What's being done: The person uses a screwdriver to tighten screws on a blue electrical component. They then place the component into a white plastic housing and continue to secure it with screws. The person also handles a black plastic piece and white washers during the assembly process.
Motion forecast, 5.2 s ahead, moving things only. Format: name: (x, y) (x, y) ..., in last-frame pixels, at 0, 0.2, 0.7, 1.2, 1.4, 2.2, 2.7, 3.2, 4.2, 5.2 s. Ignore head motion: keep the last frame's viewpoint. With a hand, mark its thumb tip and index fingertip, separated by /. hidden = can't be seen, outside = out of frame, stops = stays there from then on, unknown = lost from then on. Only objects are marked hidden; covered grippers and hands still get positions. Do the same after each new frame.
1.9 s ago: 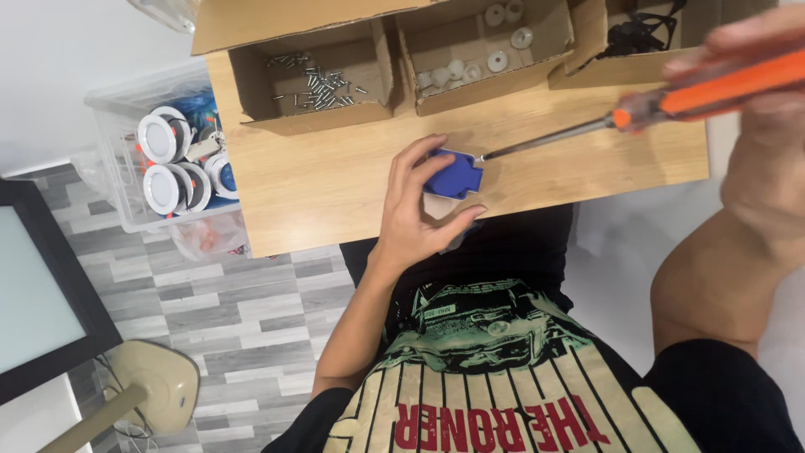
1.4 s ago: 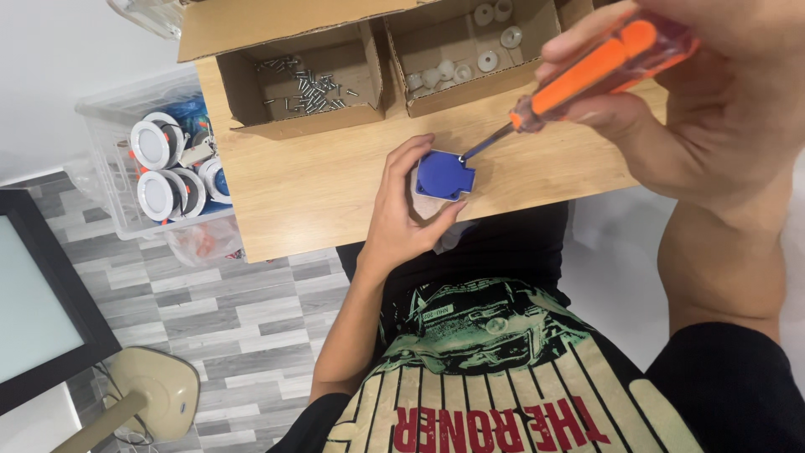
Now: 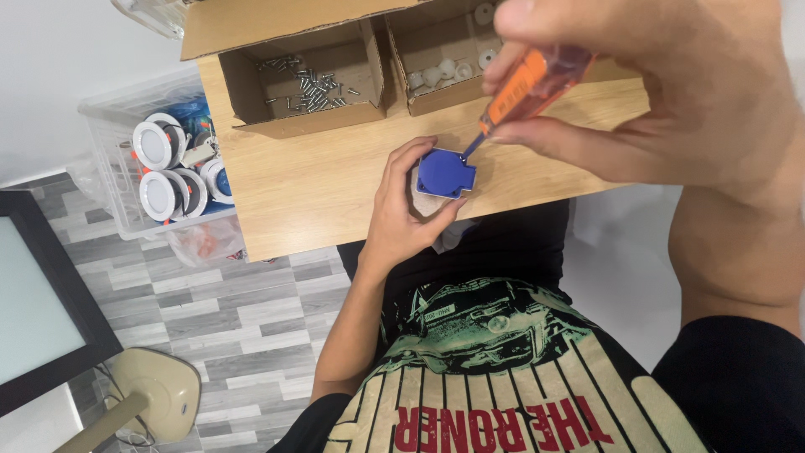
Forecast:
orange-handled screwdriver: (522, 91) (536, 98) (532, 97) (525, 107) (533, 104) (512, 128) (513, 122) (512, 132) (500, 112) (504, 131)
right hand: (500, 124)/(512, 17) (464, 117)/(539, 21) (527, 130)/(517, 24) (445, 170)/(517, 42) (540, 123)/(500, 49) (521, 134)/(475, 75) (434, 161)/(485, 72) (510, 136)/(473, 72) (439, 117)/(465, 49) (443, 157)/(473, 88)

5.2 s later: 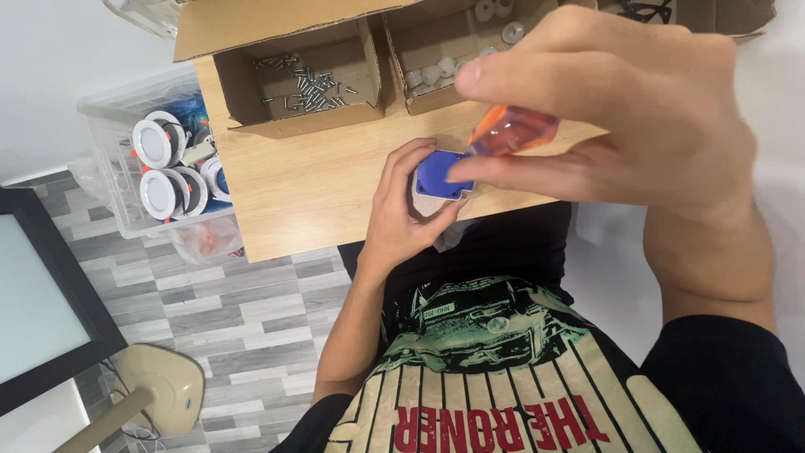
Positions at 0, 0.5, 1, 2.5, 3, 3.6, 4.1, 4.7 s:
orange-handled screwdriver: (503, 132) (494, 141) (488, 140) (573, 89) (353, 68) (362, 58) (480, 70) (558, 159)
small silver screw: hidden hidden hidden hidden hidden hidden (303, 84) (383, 182)
left hand: (465, 198)/(435, 146) (464, 199)/(436, 149) (465, 199)/(437, 149) (469, 199)/(434, 153) (465, 197)/(434, 151) (469, 198)/(434, 151) (446, 201)/(408, 145) (387, 193)/(376, 175)
right hand: (441, 159)/(471, 88) (483, 158)/(454, 104) (446, 165)/(459, 97) (571, 104)/(576, 25) (363, 87)/(375, 55) (368, 70)/(385, 38) (517, 73)/(581, 42) (614, 165)/(671, 129)

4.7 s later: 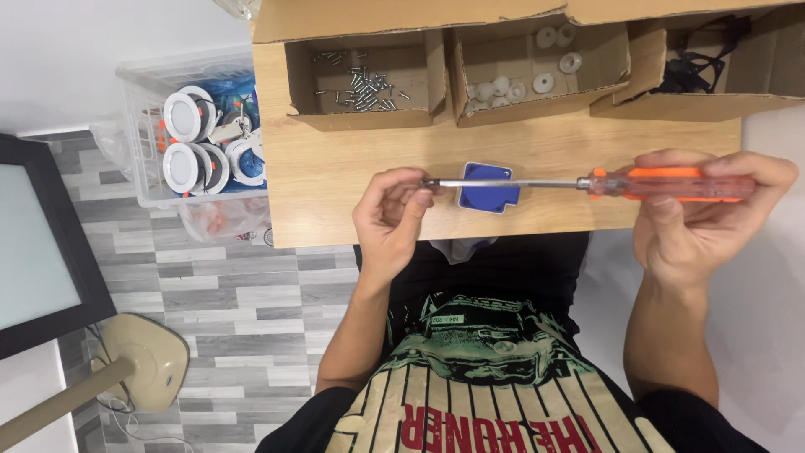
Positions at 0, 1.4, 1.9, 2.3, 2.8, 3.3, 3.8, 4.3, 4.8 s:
orange-handled screwdriver: (604, 185) (679, 222) (644, 205) (613, 225) (612, 226) (608, 205) (599, 210) (615, 201) (604, 214)
small silver screw: (428, 182) (496, 226) (504, 204) (506, 204) (512, 202) (520, 198) (505, 202) (520, 197) (518, 200)
left hand: (429, 194)/(421, 175) (484, 234)/(471, 195) (497, 214)/(486, 169) stops
right hand: (662, 197)/(723, 171) (773, 237)/(762, 169) (654, 227)/(645, 176) (602, 246)/(648, 217) (566, 242)/(652, 174) (600, 227)/(671, 157) (559, 226)/(600, 206) (616, 213)/(675, 159) (532, 232)/(630, 177)

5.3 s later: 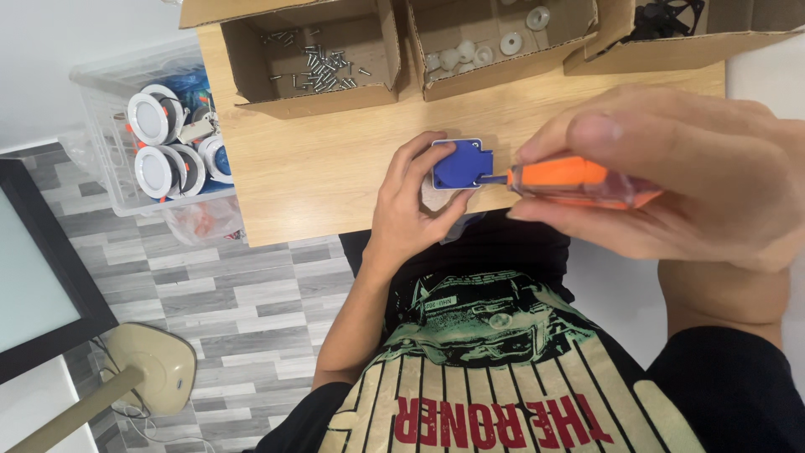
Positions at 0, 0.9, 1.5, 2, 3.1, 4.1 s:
orange-handled screwdriver: (560, 180) (557, 185) (558, 189) (545, 196) (539, 212) (536, 238)
right hand: (511, 205)/(560, 151) (484, 196)/(575, 144) (525, 218)/(536, 159) (503, 214)/(546, 165) (549, 221)/(530, 178) (503, 189)/(502, 193)

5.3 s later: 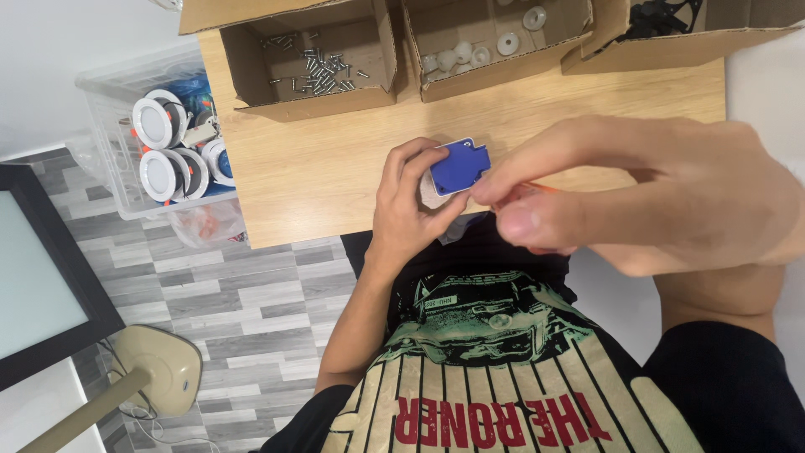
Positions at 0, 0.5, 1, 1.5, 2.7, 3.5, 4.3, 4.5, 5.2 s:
orange-handled screwdriver: (518, 198) (517, 197) (565, 195) (496, 75) (552, 110) (576, 184) (625, 224) (640, 226) (667, 192)
small silver screw: hidden hidden hidden hidden (350, 83) (387, 180) (442, 223) (468, 250) (479, 200)
left hand: (467, 189)/(443, 150) (477, 182)/(435, 157) (478, 187)/(440, 159) (477, 188)/(444, 151) (399, 171)/(369, 130) (400, 183)/(396, 171) (446, 234)/(444, 223) (463, 249)/(464, 220) (447, 202)/(472, 161)
right hand: (535, 221)/(490, 202) (532, 194)/(521, 168) (526, 221)/(564, 207) (522, 77)/(580, 17) (601, 123)/(673, 104) (636, 199)/(699, 172) (688, 240)/(690, 202) (714, 239)/(724, 200) (774, 212)/(772, 136)

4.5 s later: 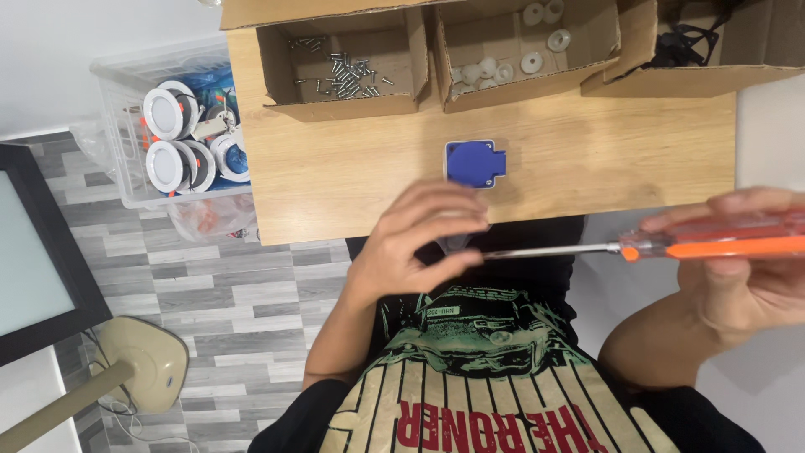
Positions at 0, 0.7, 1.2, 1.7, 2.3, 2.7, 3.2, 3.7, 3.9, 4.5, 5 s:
orange-handled screwdriver: (654, 243) (687, 210) (663, 195) (640, 188) (630, 199) (621, 213) (624, 229) (619, 235) (621, 234) (619, 243) (627, 247)
blue-capped electrical socket: (473, 165) (471, 178) (473, 198) stops
small silver screw: (482, 257) (500, 207) (505, 204) (505, 205) (510, 204) stops
left hand: (479, 254)/(482, 226) (464, 208)/(493, 170) (496, 222)/(477, 175) (490, 227)/(478, 176) stops
right hand: (727, 259)/(738, 221) (793, 233)/(790, 163) (715, 198)/(693, 172) (636, 202)/(686, 147) (628, 225)/(703, 152) (597, 248)/(629, 191) (639, 265)/(623, 202) (591, 270)/(691, 255) (644, 258)/(627, 202) (643, 262)/(620, 254) (652, 265)/(601, 195)

